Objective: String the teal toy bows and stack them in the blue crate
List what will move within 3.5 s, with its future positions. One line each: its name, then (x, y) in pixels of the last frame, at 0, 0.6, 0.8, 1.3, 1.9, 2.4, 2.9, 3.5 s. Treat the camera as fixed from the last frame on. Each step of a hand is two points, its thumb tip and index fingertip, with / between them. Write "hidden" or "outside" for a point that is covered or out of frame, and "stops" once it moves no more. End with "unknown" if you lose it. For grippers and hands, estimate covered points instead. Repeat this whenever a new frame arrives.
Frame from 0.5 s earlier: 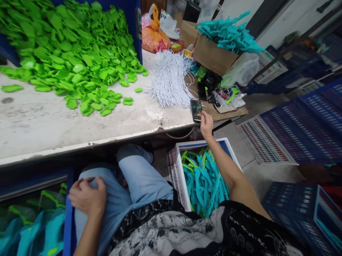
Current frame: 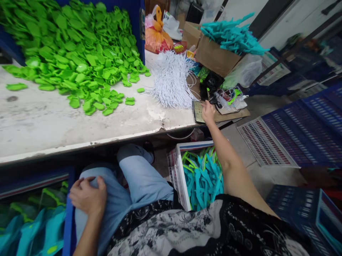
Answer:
right hand: (204, 108)/(205, 101) (207, 108)/(207, 102) (206, 107)/(206, 102) (204, 106)/(204, 100) (203, 106)/(204, 100) (202, 106)/(202, 100) (204, 105)/(204, 99) (210, 112)/(211, 108)

